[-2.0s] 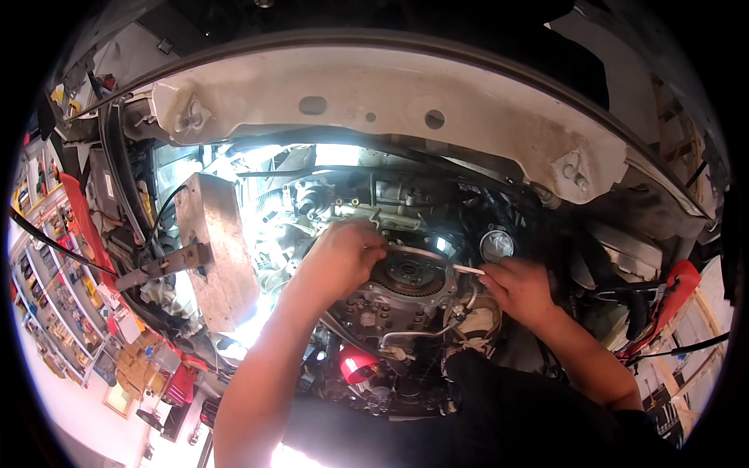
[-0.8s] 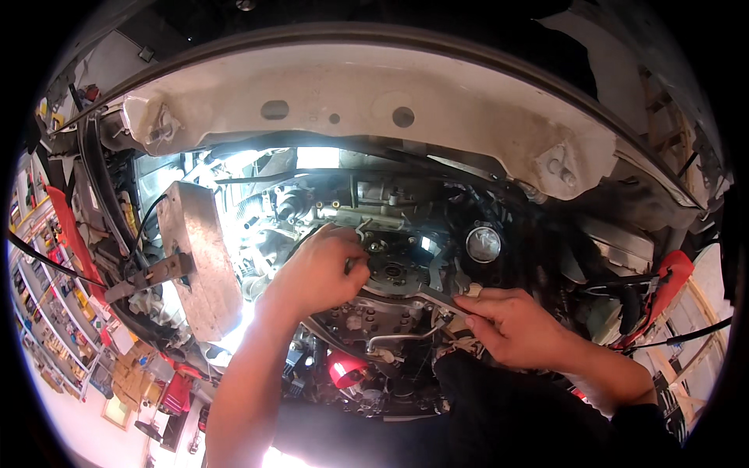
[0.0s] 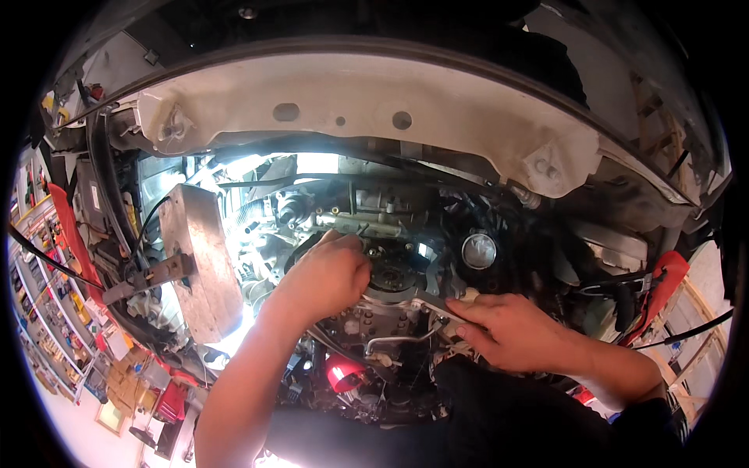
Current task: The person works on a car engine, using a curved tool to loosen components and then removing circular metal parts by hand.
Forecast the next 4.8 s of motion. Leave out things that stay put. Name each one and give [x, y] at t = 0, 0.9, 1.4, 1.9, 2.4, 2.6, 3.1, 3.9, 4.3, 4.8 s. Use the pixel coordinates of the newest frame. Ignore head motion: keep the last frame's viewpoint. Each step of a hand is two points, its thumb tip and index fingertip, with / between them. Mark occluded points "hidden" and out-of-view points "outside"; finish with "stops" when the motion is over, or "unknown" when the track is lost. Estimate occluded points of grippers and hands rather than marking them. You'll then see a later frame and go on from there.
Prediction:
curved metal hook wrench: [415, 295] [416, 293] [413, 294] [416, 295] [415, 292] [414, 293] [404, 264] [357, 283] stops
small L-shaped metal key: [358, 233] [357, 231] [352, 228] hidden hidden hidden [285, 303] [310, 314] [309, 316] [302, 313]
left hand: [363, 267]/[360, 266] [362, 266]/[359, 267] [360, 262]/[357, 264] [355, 246]/[361, 233] [369, 234]/[371, 224] [366, 231]/[369, 224] [280, 329]/[277, 313] [330, 332]/[328, 320] [323, 332]/[322, 322] [317, 329]/[317, 321]
right hand: [465, 329]/[452, 304] [442, 320]/[457, 311] [445, 321]/[458, 314] [450, 325]/[456, 311] [461, 323]/[456, 305] [461, 319]/[458, 305] [446, 298]/[456, 299] [395, 305]/[401, 295] [403, 315]/[399, 295] [410, 306]/[401, 286]

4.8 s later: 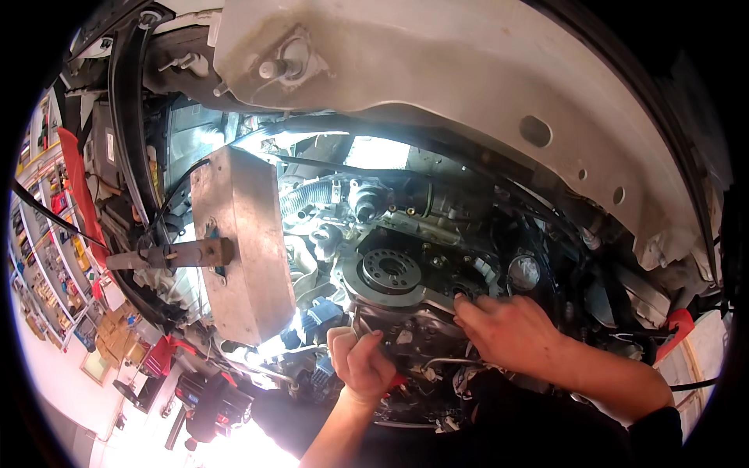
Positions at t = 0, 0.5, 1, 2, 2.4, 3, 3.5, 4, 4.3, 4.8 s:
small L-shaped metal key: [355, 318] [351, 317] [400, 249] [399, 240] [400, 235] [404, 230] [408, 231] [398, 231] [381, 223] [382, 218]
left hand: [368, 336]/[374, 331] [367, 335]/[382, 325] [397, 293]/[420, 285] [405, 286]/[419, 282] [405, 285]/[418, 282] [403, 282]/[415, 283] [403, 281]/[415, 281] [399, 276]/[414, 277] [386, 269]/[404, 272] [382, 261]/[399, 257]
right hand: [470, 325]/[465, 304] [467, 320]/[468, 309] [479, 326]/[471, 308] [475, 305]/[487, 309] [475, 301]/[486, 304] [470, 304]/[488, 309] [469, 300]/[484, 303] [473, 296]/[484, 302] [463, 308]/[485, 314] [461, 324]/[474, 306]

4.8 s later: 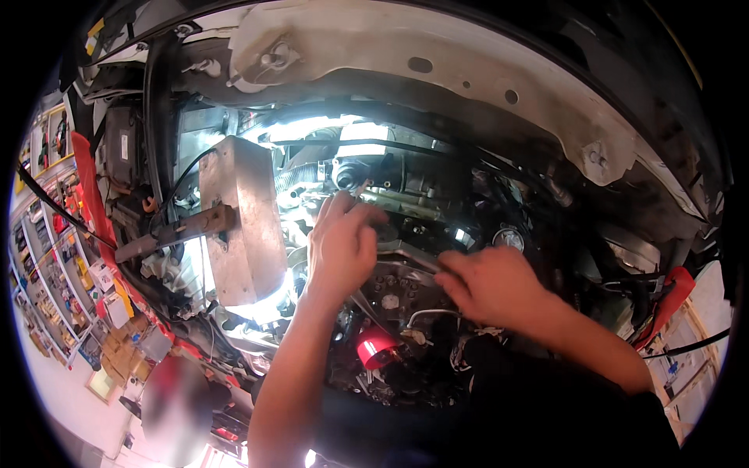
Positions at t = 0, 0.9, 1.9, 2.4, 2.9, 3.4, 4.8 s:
small L-shaped metal key: [362, 190] [367, 200] [353, 204] [345, 209] [344, 197] [388, 193] hidden
left hand: [365, 226]/[379, 223] [366, 236]/[374, 228] [377, 238]/[373, 239] [369, 237]/[365, 243] [334, 217]/[334, 199] [379, 196]/[377, 194] [351, 184]/[350, 173]
right hand: [441, 279]/[453, 265] [442, 285]/[434, 261] [449, 287]/[449, 266] [447, 290]/[444, 268] [441, 288]/[438, 267] stops

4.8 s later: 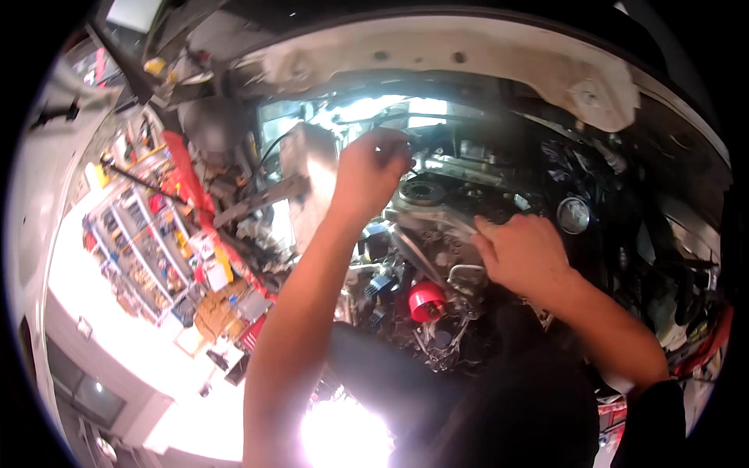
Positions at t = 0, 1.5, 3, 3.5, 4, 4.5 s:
left hand: [401, 153]/[402, 143] [452, 164]/[443, 177] [455, 159]/[437, 164] [459, 167]/[443, 176] [455, 170]/[436, 163] [448, 167]/[438, 171]
right hand: [481, 242]/[485, 228] [490, 248]/[496, 235] [488, 244]/[501, 243] [488, 246]/[500, 243] [487, 248]/[493, 232] [488, 245]/[500, 239]

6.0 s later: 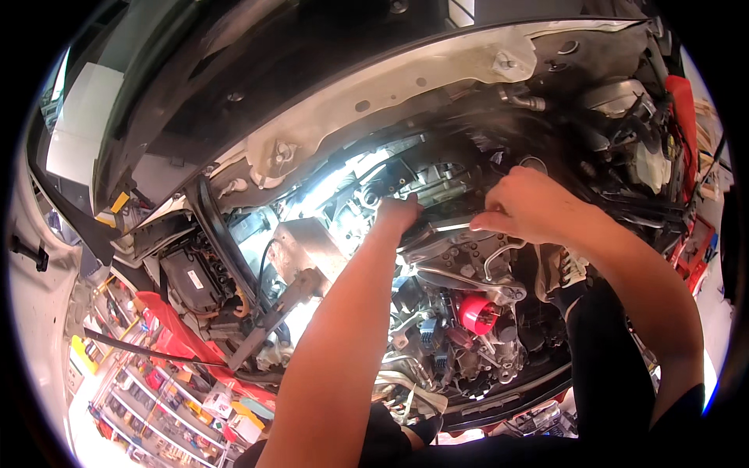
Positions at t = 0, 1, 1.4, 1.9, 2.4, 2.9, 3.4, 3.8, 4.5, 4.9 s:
right hand: [477, 223]/[504, 213] [496, 222]/[514, 215] [497, 222]/[515, 210] [499, 225]/[500, 214] [508, 227]/[484, 216] [503, 224]/[482, 216] [499, 225]/[480, 214] [502, 223]/[484, 215] stops

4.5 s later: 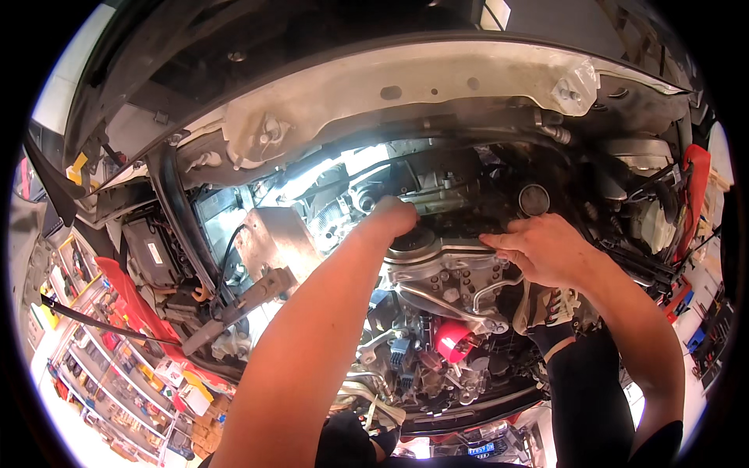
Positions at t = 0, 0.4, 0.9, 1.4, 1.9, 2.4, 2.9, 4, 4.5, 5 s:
right hand: [504, 254]/[486, 241] [509, 252]/[487, 240] [507, 253]/[488, 242] [511, 249]/[491, 238] [512, 258]/[491, 242] [500, 252]/[519, 246] [495, 254]/[527, 260] stops

